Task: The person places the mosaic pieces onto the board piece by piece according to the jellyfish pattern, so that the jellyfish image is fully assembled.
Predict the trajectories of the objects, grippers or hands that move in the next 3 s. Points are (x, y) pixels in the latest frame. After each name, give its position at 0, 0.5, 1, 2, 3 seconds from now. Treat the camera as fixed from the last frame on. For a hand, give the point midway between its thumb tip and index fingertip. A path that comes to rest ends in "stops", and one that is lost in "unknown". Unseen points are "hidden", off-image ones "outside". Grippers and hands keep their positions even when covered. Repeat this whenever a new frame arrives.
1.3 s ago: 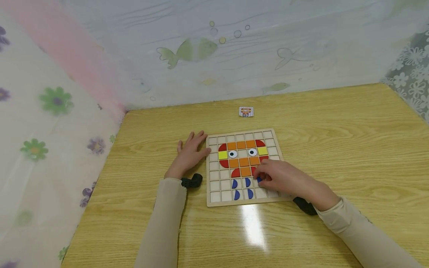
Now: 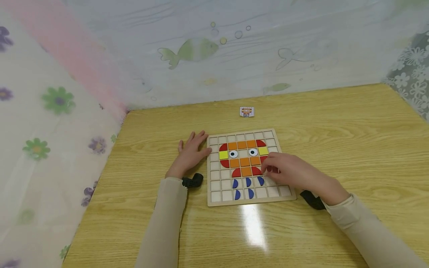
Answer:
blue semicircle mosaic piece: (304, 185) (304, 185) (303, 184) (288, 175) hidden
right hand: (262, 175) (278, 172) (296, 182) (283, 175) unknown

